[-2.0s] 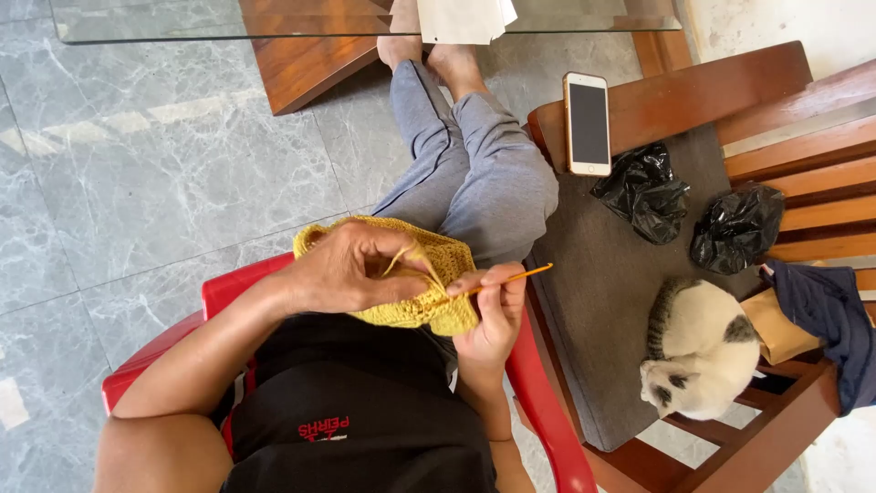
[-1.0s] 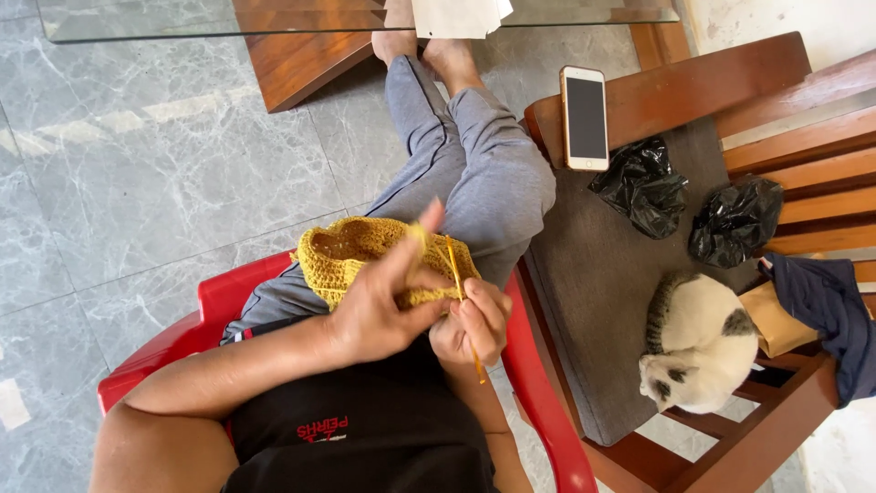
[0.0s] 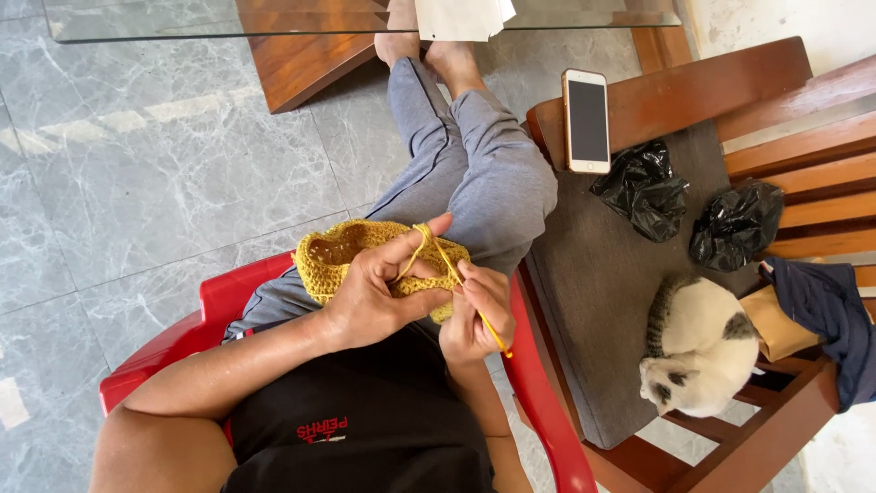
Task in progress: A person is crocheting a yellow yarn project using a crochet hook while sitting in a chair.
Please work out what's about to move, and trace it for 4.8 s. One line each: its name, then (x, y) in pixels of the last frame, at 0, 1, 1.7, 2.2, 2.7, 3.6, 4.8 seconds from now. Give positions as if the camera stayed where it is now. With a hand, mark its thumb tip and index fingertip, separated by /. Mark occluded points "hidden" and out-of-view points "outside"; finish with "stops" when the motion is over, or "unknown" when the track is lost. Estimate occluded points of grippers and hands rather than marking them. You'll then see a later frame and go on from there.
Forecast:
yellow crochet piece: (376, 260) (390, 274) (398, 292) (397, 281) (398, 281) (393, 278) (397, 284)
orange crochet hook: (476, 304) (495, 307) (505, 282) (509, 296) (504, 281) (481, 309) (506, 310)
left hand: (452, 302)/(455, 219) (411, 286)/(439, 239) (399, 231)/(398, 232) (445, 316)/(435, 183) (437, 295)/(438, 201) (433, 287)/(437, 212) (453, 305)/(434, 189)
right hand: (458, 286)/(465, 290) (509, 311)/(510, 309) (510, 283)/(502, 284) (506, 294)/(505, 293) (510, 281)/(502, 279) (473, 296)/(474, 302) (504, 312)/(508, 310)

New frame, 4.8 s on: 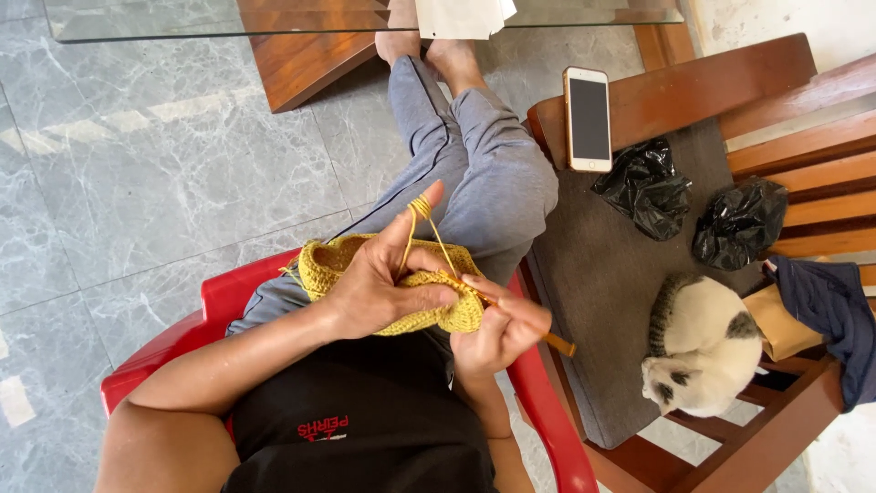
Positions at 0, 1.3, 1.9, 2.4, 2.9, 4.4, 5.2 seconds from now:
orange crochet hook: (506, 310) (484, 305) (511, 299) (494, 275) (477, 284) (498, 311) (516, 304)
left hand: (453, 305)/(434, 188) (442, 301)/(463, 226) (438, 308)/(460, 237) (434, 293)/(453, 232) (441, 294)/(448, 223) (423, 273)/(438, 240) (431, 268)/(434, 247)
right hand: (504, 312)/(509, 310) (482, 301)/(484, 307) (523, 302)/(518, 296) (499, 273)/(496, 273) (479, 288)/(487, 288) (489, 306)/(497, 308) (522, 309)/(518, 306)

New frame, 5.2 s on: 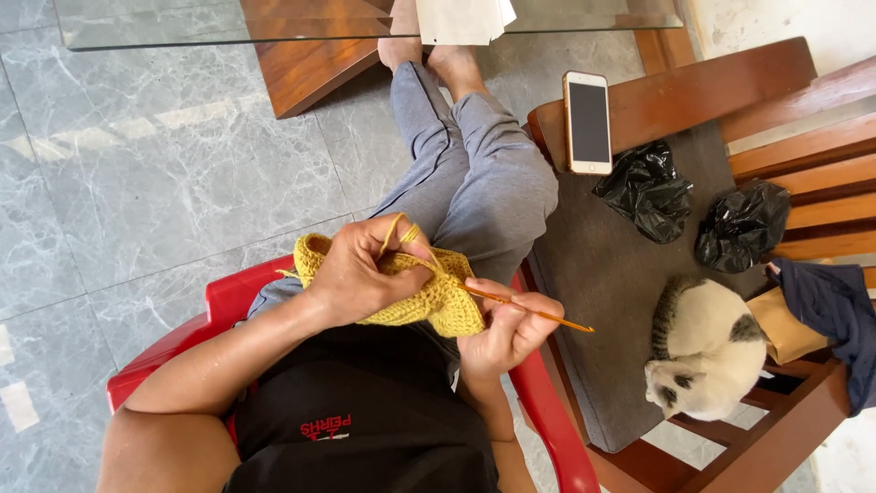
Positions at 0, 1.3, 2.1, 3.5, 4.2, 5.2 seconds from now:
yellow crochet piece: (400, 285) (390, 280) (388, 282) (390, 222) stops
orange crochet hook: (517, 305) (489, 302) (502, 309) (501, 283) (509, 278) (487, 281)
left hand: (433, 270)/(436, 249) (439, 299)/(446, 207) (415, 306)/(455, 248) (426, 288)/(451, 237) (443, 281)/(453, 223) (445, 292)/(447, 217)
right hand: (523, 309)/(519, 307) (487, 301)/(489, 303) (523, 313)/(523, 311) (504, 284)/(502, 280) (524, 278)/(523, 274) (488, 279)/(492, 282)

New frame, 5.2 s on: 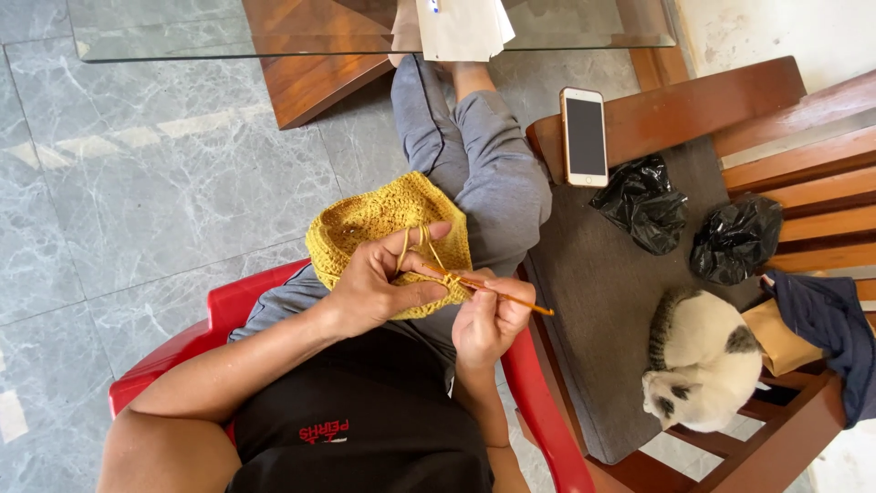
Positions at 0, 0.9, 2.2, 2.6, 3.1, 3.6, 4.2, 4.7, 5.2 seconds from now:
yellow crochet piece: (386, 229) (378, 234) (368, 247) (365, 249) (371, 239) (368, 241) stops
orange crochet hook: (486, 289) (499, 287) (487, 276) (498, 284) (476, 299) (485, 295) (460, 294) (494, 301) (460, 303)
left hand: (445, 299)/(447, 225) (427, 291)/(449, 245) (425, 286)/(439, 239) (423, 285)/(436, 243) (434, 287)/(447, 240) (442, 295)/(424, 196) (434, 296)/(427, 200) (430, 283)/(436, 217) (445, 299)/(443, 218)
right hand: (488, 287)/(491, 290) (510, 289)/(506, 284) (505, 276)/(498, 273) (509, 286)/(504, 282) (479, 301)/(481, 304) (487, 295)/(493, 300) (455, 291)/(461, 293) (501, 302)/(502, 298) (452, 295)/(458, 302)

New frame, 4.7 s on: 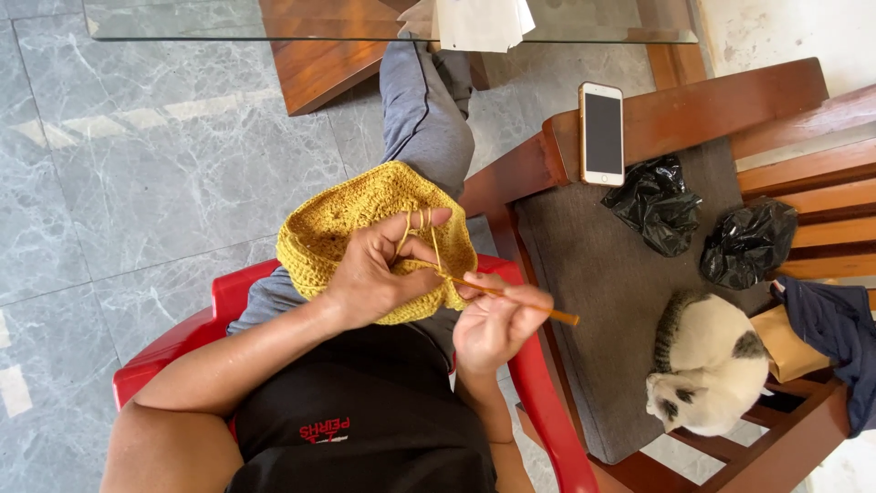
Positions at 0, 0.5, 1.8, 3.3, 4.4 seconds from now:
yellow crochet piece: (375, 233) (380, 236) (374, 240) (381, 261) (375, 253)
orange crochet hook: (506, 297) (472, 299) (495, 326) (512, 282) (503, 285)
left hand: (443, 277)/(452, 210) (458, 294)/(459, 211) (440, 291)/(452, 230) (409, 253)/(416, 249) (443, 288)/(438, 191)
right hand: (513, 299)/(514, 294) (464, 290)/(470, 297) (493, 327)/(505, 327) (524, 283)/(520, 280) (505, 285)/(514, 287)

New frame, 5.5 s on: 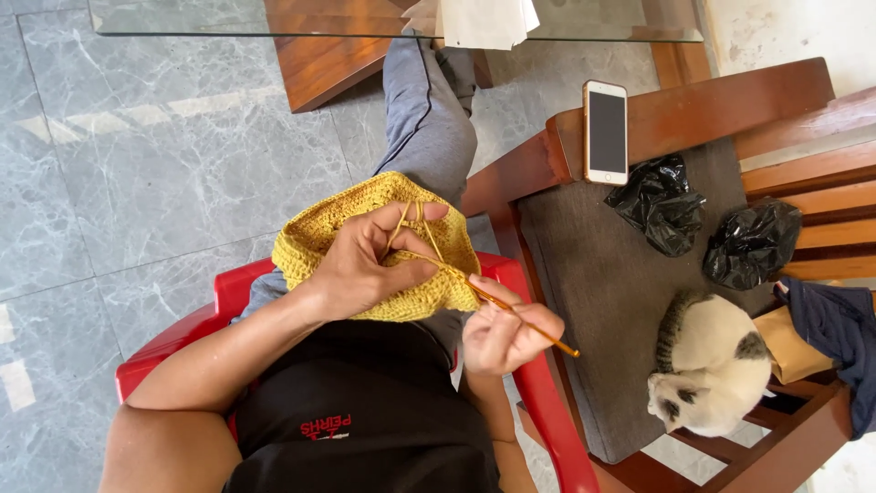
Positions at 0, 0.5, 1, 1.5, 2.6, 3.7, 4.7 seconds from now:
orange crochet hook: (504, 305) (472, 295) (505, 304) (505, 288) (500, 303) (508, 289) (506, 287)
left hand: (432, 270)/(446, 205) (454, 279)/(452, 208) (437, 281)/(455, 223) (435, 265)/(455, 240) (441, 299)/(430, 182) (439, 299)/(448, 194) (435, 276)/(449, 202)
right hand: (515, 309)/(523, 319) (459, 281)/(470, 289) (518, 304)/(524, 312) (514, 287)/(517, 287) (505, 298)/(510, 304) (520, 291)/(518, 286) (520, 292)/(520, 290)

